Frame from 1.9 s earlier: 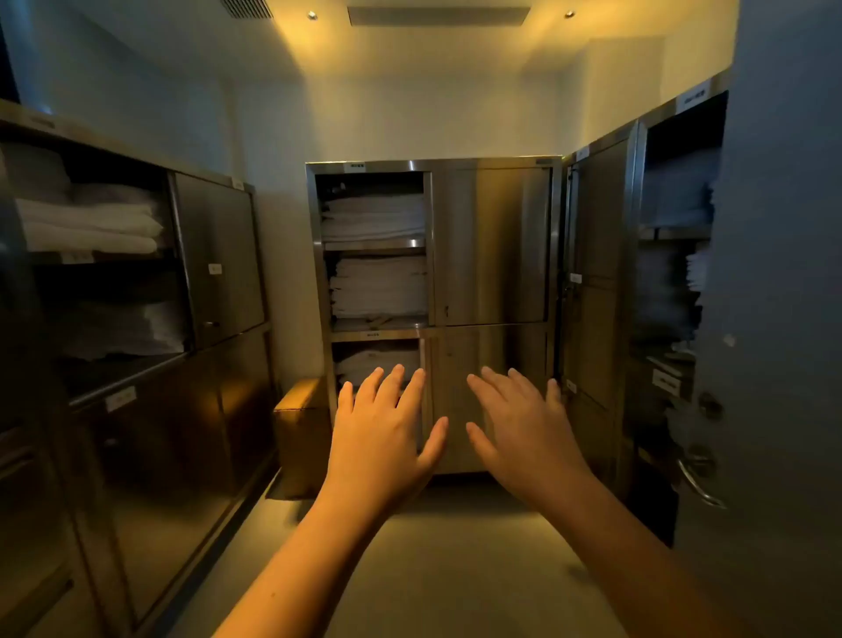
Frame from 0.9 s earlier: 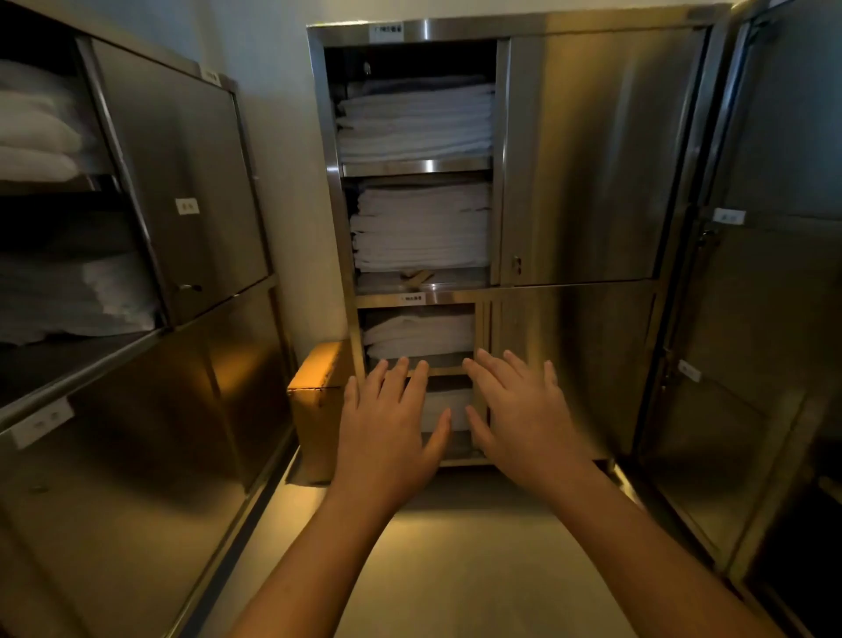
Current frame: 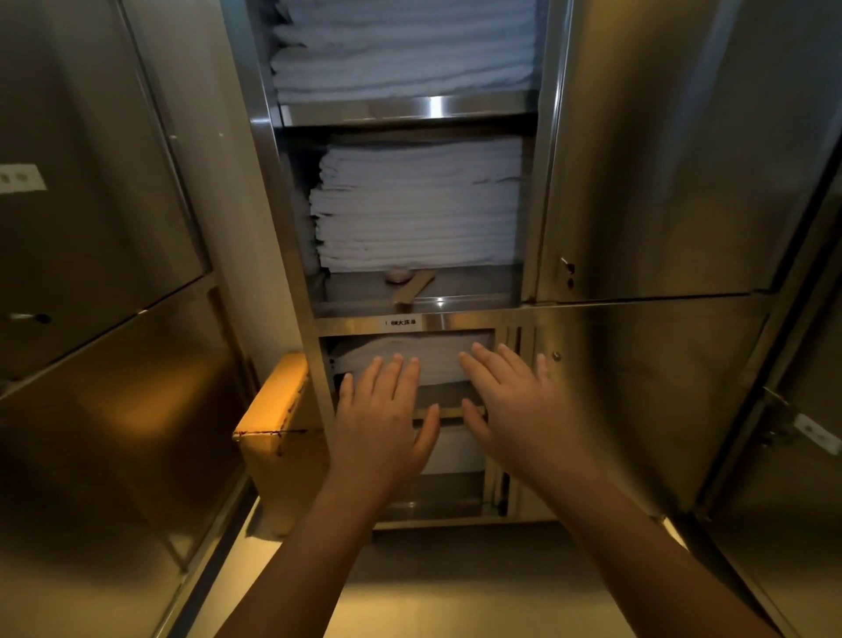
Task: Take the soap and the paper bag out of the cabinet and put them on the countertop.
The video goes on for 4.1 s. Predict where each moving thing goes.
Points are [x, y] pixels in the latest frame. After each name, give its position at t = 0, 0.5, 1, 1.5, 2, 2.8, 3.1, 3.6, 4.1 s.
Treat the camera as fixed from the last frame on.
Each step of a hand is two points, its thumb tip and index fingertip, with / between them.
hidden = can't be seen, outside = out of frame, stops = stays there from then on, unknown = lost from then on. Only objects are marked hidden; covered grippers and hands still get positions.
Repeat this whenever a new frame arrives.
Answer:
pink rounded soap case: [397, 275] [397, 275] [397, 275] [397, 275] [401, 275] [398, 283] [394, 289] [383, 297] [384, 299]
left hand: [438, 404]/[415, 353] [389, 307]/[383, 280] [393, 286]/[387, 270] [404, 276]/[402, 261] [405, 278]/[401, 265] [401, 284]/[400, 271] [395, 289]/[395, 275] [386, 303]/[388, 284] [381, 309]/[386, 288]
right hand: [458, 395]/[457, 343] [407, 294]/[408, 265] [413, 285]/[412, 266] [425, 294]/[419, 275] [416, 287]/[410, 276] [411, 293]/[410, 282] [409, 299]/[412, 286] [410, 308]/[405, 295] [414, 314]/[401, 295]

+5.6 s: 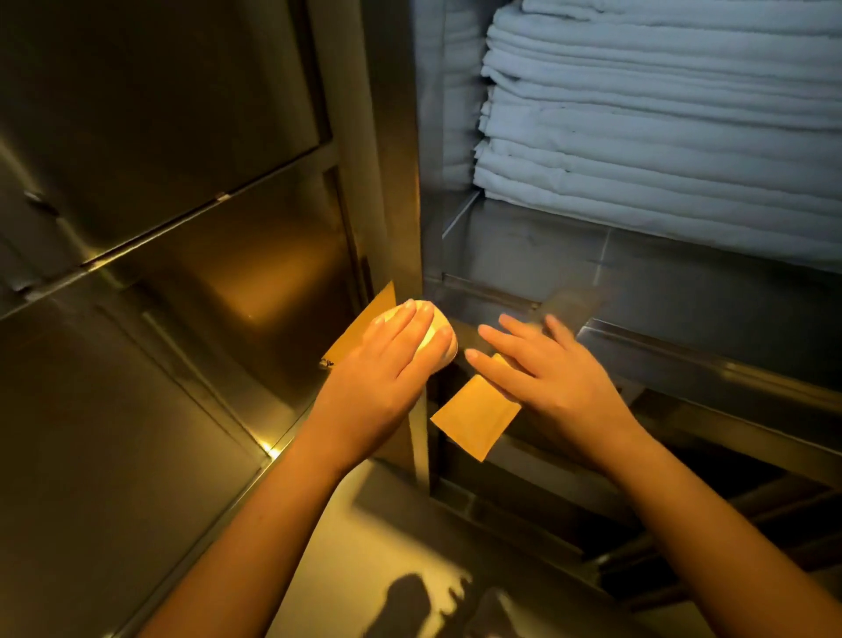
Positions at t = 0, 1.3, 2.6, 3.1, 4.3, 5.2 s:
pink rounded soap case: [418, 337] outside outside outside outside outside
long brown paper bag: [513, 375] outside outside outside outside outside
left hand: [423, 366]/[441, 320] outside outside outside outside outside
right hand: [513, 388]/[476, 346] [7, 428]/outside outside outside outside outside

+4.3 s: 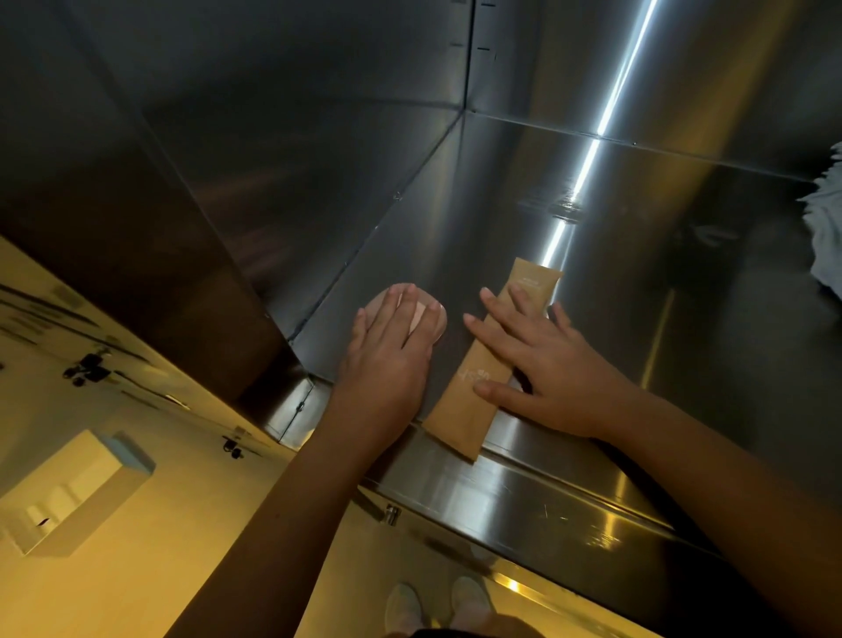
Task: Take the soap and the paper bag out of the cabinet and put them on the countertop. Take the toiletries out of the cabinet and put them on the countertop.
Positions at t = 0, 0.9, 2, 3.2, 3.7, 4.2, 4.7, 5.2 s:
pink rounded soap case: [407, 317] [404, 319] [401, 400] hidden hidden hidden hidden hidden
long brown paper bag: [493, 358] [490, 351] [488, 423] hidden hidden hidden hidden hidden
left hand: [424, 341]/[433, 290] [435, 332]/[431, 278] outside/[172, 607] unknown
right hand: [471, 382]/[465, 309] [464, 369]/[448, 294] [278, 593]/[214, 527] unknown

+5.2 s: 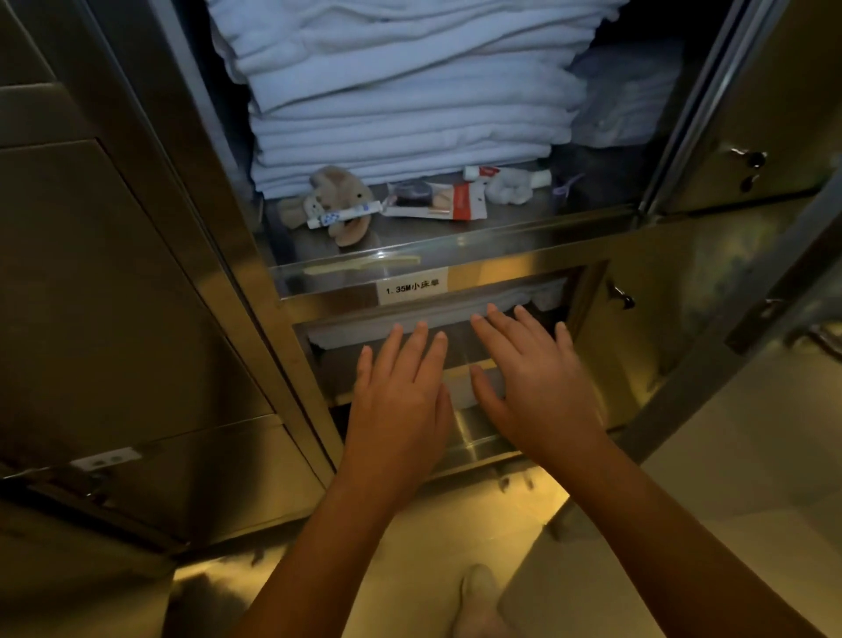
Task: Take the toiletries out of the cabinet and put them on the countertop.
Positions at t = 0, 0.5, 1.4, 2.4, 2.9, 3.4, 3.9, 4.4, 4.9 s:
small white and blue toothpaste tube: [345, 214] [345, 214] [345, 214] [344, 214] [349, 212] [362, 223] [362, 221] [368, 231] [379, 237]
red and white toiletry pouch with black tin: [434, 201] [434, 201] [434, 201] [437, 198] [438, 199] [445, 208] [445, 205] [460, 219] [465, 229]
left hand: [438, 393]/[436, 340] [443, 254]/[433, 216] [368, 226]/[361, 203] [351, 229]/[355, 200] [354, 231]/[357, 200] [375, 241]/[376, 212] [375, 229]/[378, 207] [375, 248]/[382, 210] [396, 243]/[394, 220]
right hand: [478, 373]/[481, 322] [467, 252]/[466, 215] [401, 215]/[395, 188] [405, 223]/[396, 184] [406, 220]/[396, 187] [416, 236]/[403, 201] [411, 237]/[399, 192] [427, 253]/[410, 201] [450, 273]/[423, 226]

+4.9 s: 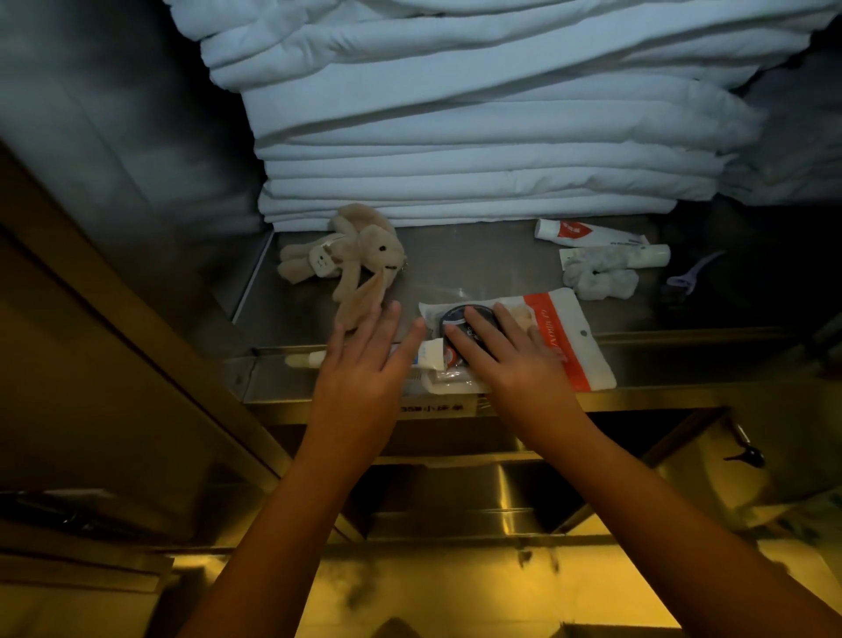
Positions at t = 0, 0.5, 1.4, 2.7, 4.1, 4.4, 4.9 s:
small white and blue toothpaste tube: [378, 357] [374, 377] outside hidden hidden hidden hidden
red and white toiletry pouch with black tin: [516, 342] [547, 401] outside hidden hidden hidden hidden
left hand: [403, 365]/[409, 322] [391, 394]/[418, 347] outside unknown
right hand: [483, 395]/[455, 324] [491, 453]/[480, 375] outside unknown

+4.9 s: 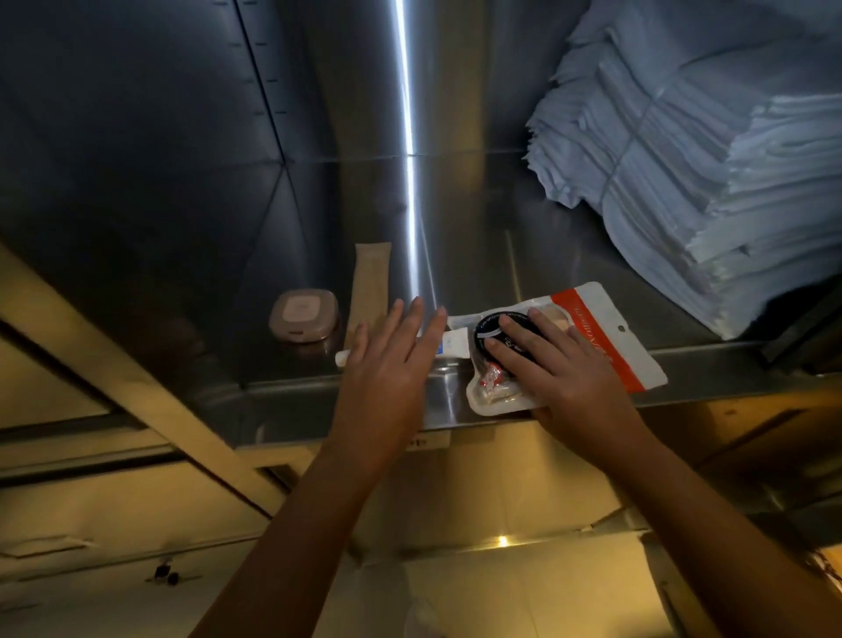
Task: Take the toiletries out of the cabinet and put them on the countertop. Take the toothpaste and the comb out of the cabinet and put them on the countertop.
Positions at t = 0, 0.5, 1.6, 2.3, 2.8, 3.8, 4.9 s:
small white and blue toothpaste tube: [403, 350] [395, 306] [411, 288] [402, 284] [388, 281] [377, 286] hidden
red and white toiletry pouch with black tin: [558, 350] [519, 306] [498, 271] [481, 270] [435, 271] [428, 280] hidden
left hand: [410, 384]/[432, 309] [404, 314]/[422, 258] [413, 306]/[408, 261] [448, 302]/[416, 263] [417, 300]/[381, 259] [471, 303]/[449, 251] outside
right hand: [521, 409]/[497, 343] [490, 356]/[460, 300] [444, 300]/[456, 249] [457, 306]/[445, 255] [407, 313]/[398, 263] [485, 316]/[488, 269] outside

